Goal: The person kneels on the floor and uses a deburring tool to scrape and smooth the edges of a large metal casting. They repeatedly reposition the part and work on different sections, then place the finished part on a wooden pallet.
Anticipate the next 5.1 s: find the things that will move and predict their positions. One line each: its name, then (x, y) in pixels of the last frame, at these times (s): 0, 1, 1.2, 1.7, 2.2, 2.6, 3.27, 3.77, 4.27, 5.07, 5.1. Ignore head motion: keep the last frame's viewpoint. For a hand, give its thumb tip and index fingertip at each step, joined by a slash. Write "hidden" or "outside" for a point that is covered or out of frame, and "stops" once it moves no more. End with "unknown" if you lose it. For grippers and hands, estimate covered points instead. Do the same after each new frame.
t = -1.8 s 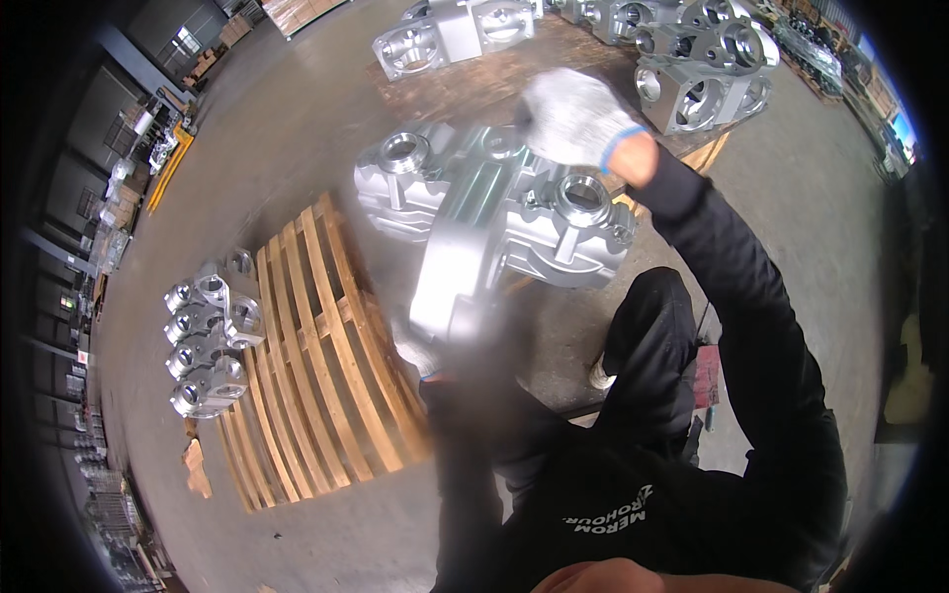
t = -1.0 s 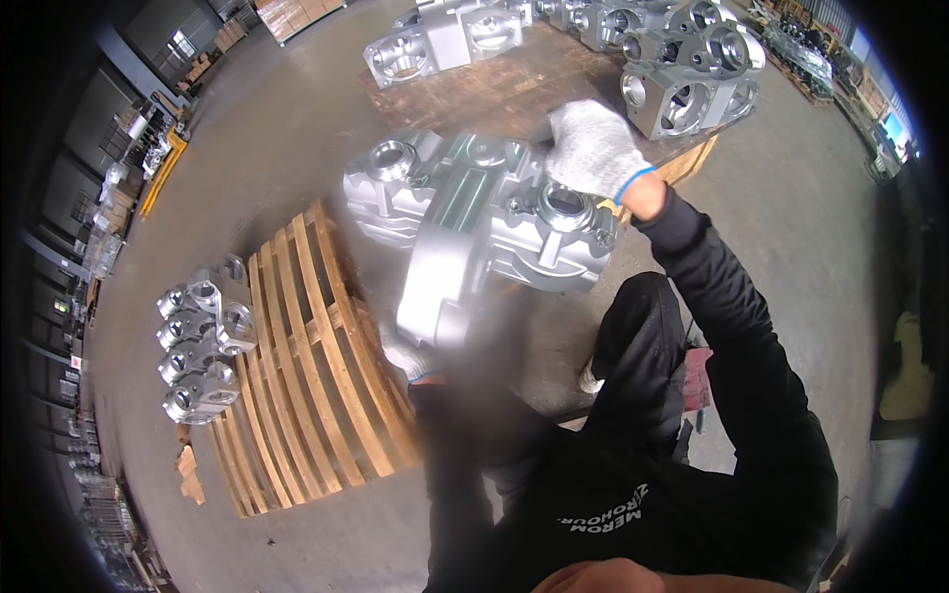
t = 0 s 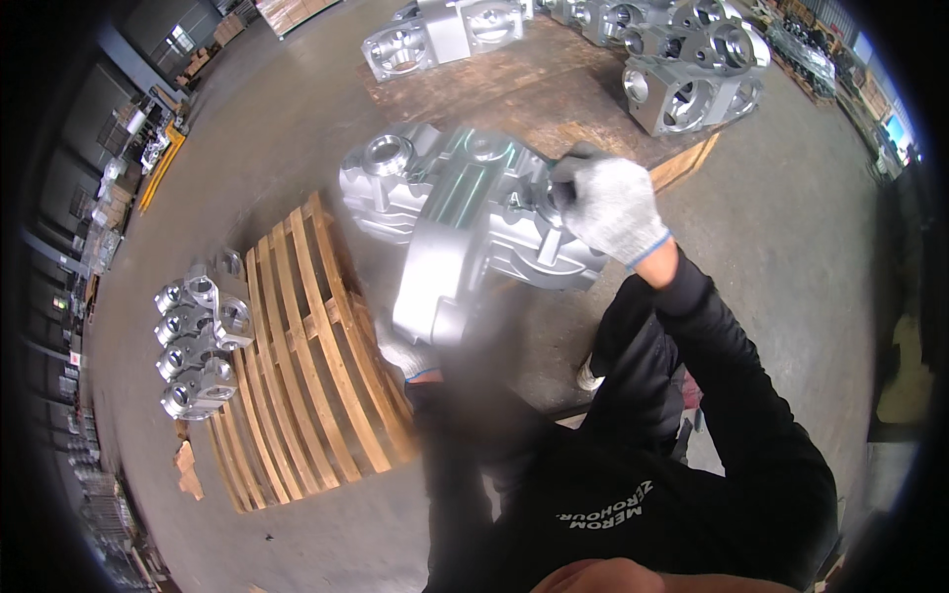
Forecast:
large silver metal casting: (463, 215) (459, 216) (457, 216) (458, 215) (448, 217) (438, 220) (439, 219) (442, 217) (455, 199) (511, 122) (512, 122)
metal file with green handle: (558, 190) (565, 174) (578, 182) (594, 181) (590, 181) (614, 197) (599, 186) (592, 183) (611, 175) (664, 154) (667, 155)
left hand: (378, 309)/(385, 293) (378, 309)/(386, 291) (377, 309)/(377, 292) (409, 321)/(401, 303) (369, 311)/(381, 293) (361, 315)/(370, 292) (365, 318)/(374, 295) (364, 316)/(375, 294) (347, 279)/(367, 257) (406, 34)/(402, 43) (410, 31)/(406, 40)
right hand: (560, 174)/(558, 172) (567, 172)/(580, 170) (579, 185)/(591, 180) (594, 191)/(597, 189) (598, 200)/(600, 198) (602, 187)/(609, 192) (605, 184)/(607, 193) (592, 182)/(602, 197) (624, 189)/(620, 181) (617, 195)/(626, 190) (614, 192)/(625, 186)

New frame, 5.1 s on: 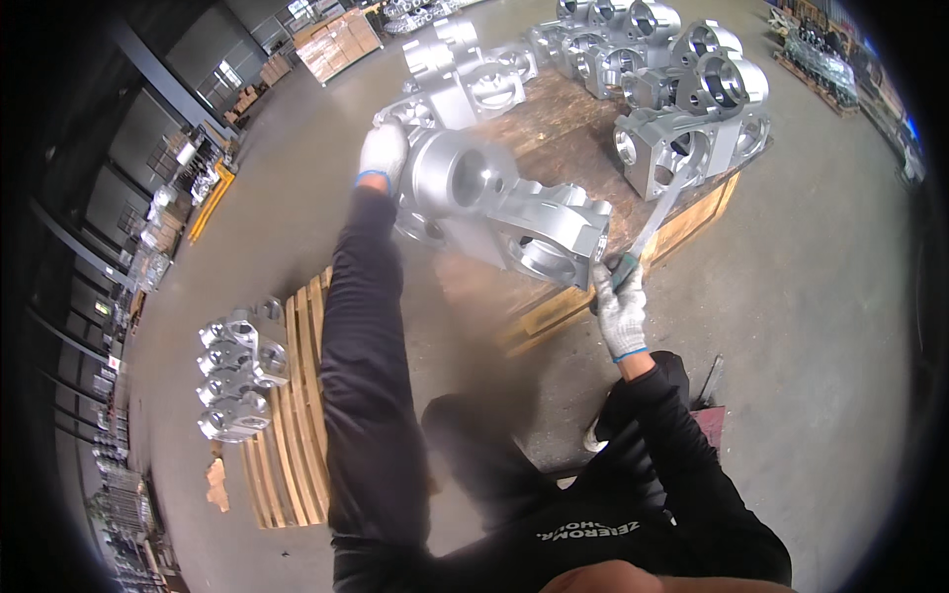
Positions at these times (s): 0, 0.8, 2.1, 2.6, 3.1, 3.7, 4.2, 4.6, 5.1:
large silver metal casting: (492, 208) (498, 188) (534, 219) (524, 227) stops
metal file with green handle: (652, 225) (656, 157) (663, 184) (546, 335) (492, 347) (512, 346) (526, 347) (526, 349) (528, 328)
left hand: (394, 124)/(395, 129) (391, 226)/(397, 225) (437, 289)/(426, 289) (482, 351)/(472, 336) (486, 330)/(486, 330) (505, 312)/(494, 301) (506, 321)/(516, 303) (510, 293)/(531, 304) (508, 285)/(532, 294)
right hand: (595, 270)/(609, 262) (621, 179)/(629, 178) (654, 175)/(661, 172) (567, 365)/(568, 338) (512, 369)/(500, 348) (529, 365)/(519, 339) (546, 375)/(530, 343) (536, 372)/(522, 337) (552, 354)/(548, 308)

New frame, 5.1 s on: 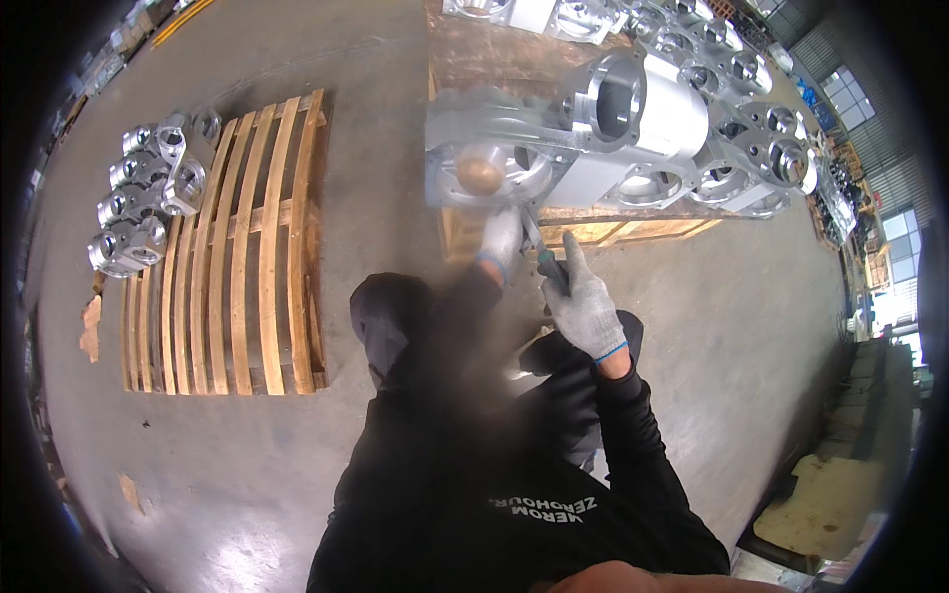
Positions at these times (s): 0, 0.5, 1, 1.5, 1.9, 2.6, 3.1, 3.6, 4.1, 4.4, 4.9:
large silver metal casting: (575, 148) (575, 148) (575, 148) (575, 148) (575, 148) (557, 156) (554, 155) (547, 123) (573, 139) (570, 136) (577, 131)
metal file with green handle: (538, 245) (524, 218) (537, 212) (549, 212) (697, 257) (706, 178) (701, 181) (661, 128) (684, 193) (675, 203) (675, 204)
left hand: (516, 192)/(530, 212) (501, 183)/(504, 200) (505, 189)/(508, 207) (536, 215)/(534, 213) (421, 177)/(401, 165) (382, 157)/(381, 154) (359, 95)/(377, 110) (434, 52)/(398, 42) (487, 120)/(468, 127) (481, 118)/(459, 136) (482, 116)/(460, 141)
right hand: (554, 282)/(567, 234) (554, 248)/(553, 225) (569, 227)/(560, 209) (588, 232)/(581, 207) (665, 264)/(669, 264) (677, 187)/(660, 187) (690, 188)/(674, 199) (650, 156)/(650, 158) (689, 233)/(693, 211) (688, 251)/(686, 231) (685, 249)/(681, 228)

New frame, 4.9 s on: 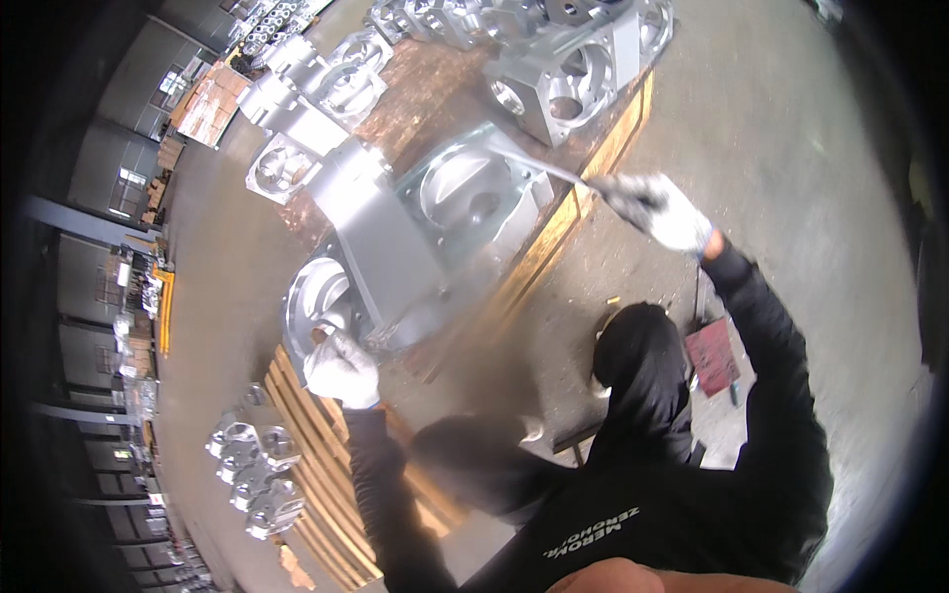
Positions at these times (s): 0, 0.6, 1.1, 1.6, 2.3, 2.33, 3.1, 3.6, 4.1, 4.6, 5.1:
large silver metal casting: (403, 240) (403, 246) (394, 259) (383, 271) (377, 278) (381, 279) (380, 296) (362, 303) (365, 298) (364, 302) (371, 312)
metal file with green handle: (556, 172) (524, 142) (509, 121) (499, 118) (433, 160) (428, 162) (414, 126) (352, 235) (353, 241) (312, 281) (291, 305)
left hand: (334, 330)/(348, 349) (337, 333)/(349, 349) (345, 329)/(350, 339) (349, 318)/(355, 331) (348, 312)/(359, 328) (348, 312)/(360, 327) (374, 319)/(385, 339) (374, 324)/(385, 342) (384, 323)/(390, 328) (395, 320)/(378, 310) (396, 323)/(382, 314)
right hand: (609, 203)/(588, 184) (577, 169)/(558, 147) (558, 139)/(542, 123) (504, 128)/(509, 114) (441, 168)/(441, 161) (443, 172)/(446, 163) (442, 139)/(442, 127) (356, 252)/(338, 251) (362, 251)/(355, 249) (319, 293)/(315, 290) (300, 320)/(309, 305)

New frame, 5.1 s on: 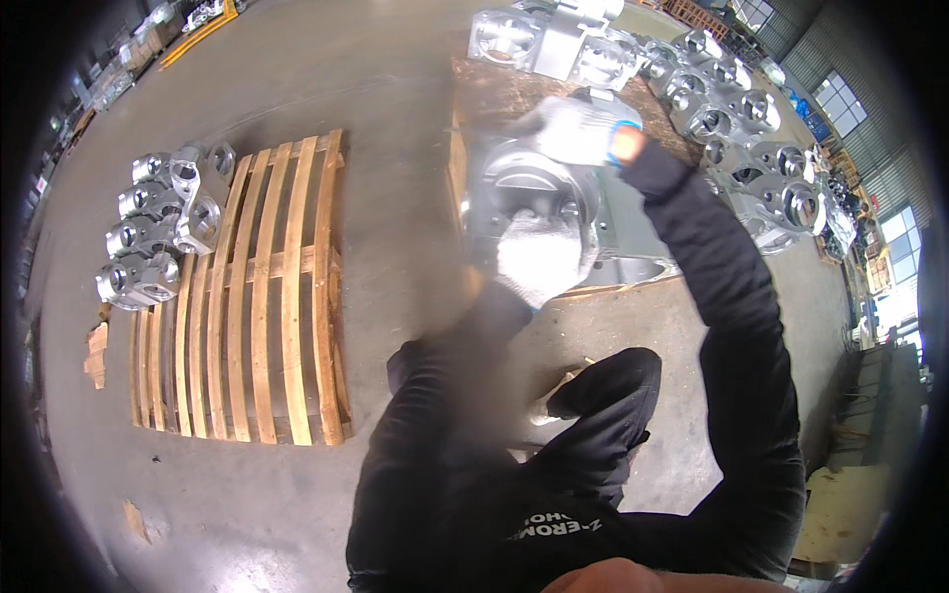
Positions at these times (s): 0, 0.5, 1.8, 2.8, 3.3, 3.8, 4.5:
large silver metal casting: (578, 211) (593, 213) (617, 203) (619, 228) (625, 226) stops
metal file with green handle: (516, 130) (465, 140) (488, 240) (471, 320) (458, 296) (468, 307) (637, 303)
left hand: (589, 237)/(567, 218) (585, 231)/(563, 211) (572, 245)/(561, 205) (457, 219)/(461, 201) (517, 194)/(511, 181) (515, 201)/(508, 170) (513, 192)/(504, 180)
right hand: (518, 148)/(520, 147) (497, 151)/(490, 144) (537, 256)/(540, 252) (474, 330)/(471, 335) (469, 286)/(460, 292) (474, 294)/(463, 302) (643, 358)/(640, 324)

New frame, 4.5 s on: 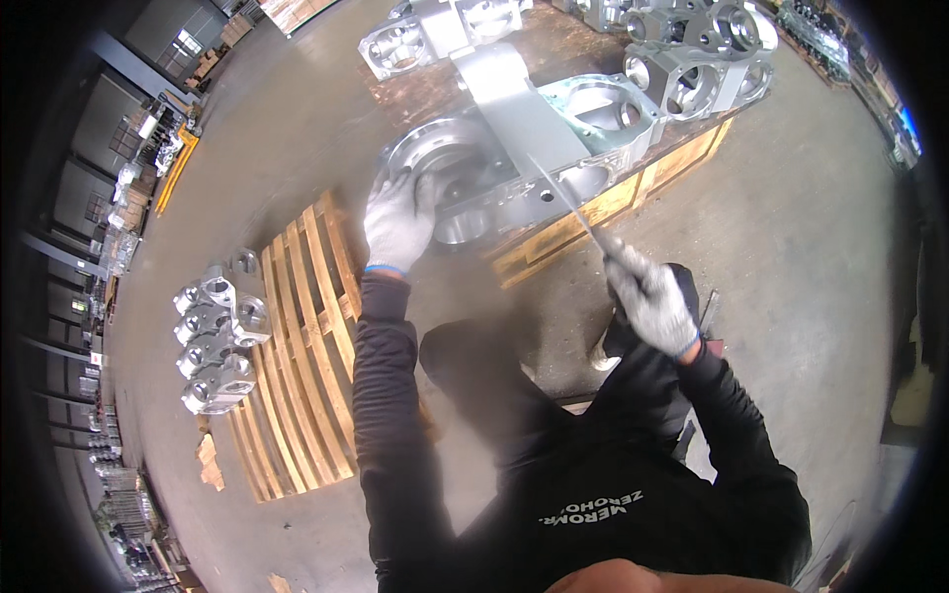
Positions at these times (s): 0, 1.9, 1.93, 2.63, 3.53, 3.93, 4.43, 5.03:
large silver metal casting: (519, 151) (532, 136) (535, 135) (552, 130) (552, 133) (545, 129) stops
metal file with green handle: (581, 216) (609, 123) (603, 115) (663, 126) (652, 114) (643, 130) (639, 133) (641, 88)
left hand: (425, 181)/(420, 174) (463, 187)/(440, 197) (463, 188)/(441, 199) (477, 201)/(451, 204) (459, 183)/(432, 182) (451, 162)/(426, 166) (446, 162)/(421, 166) (452, 160)/(430, 165)
right hand: (614, 268)/(599, 236) (616, 142)/(605, 119) (614, 135)/(609, 118) (695, 150)/(681, 138) (637, 165)/(646, 133) (638, 151)/(644, 129) (629, 162)/(631, 145) (647, 142)/(652, 108)

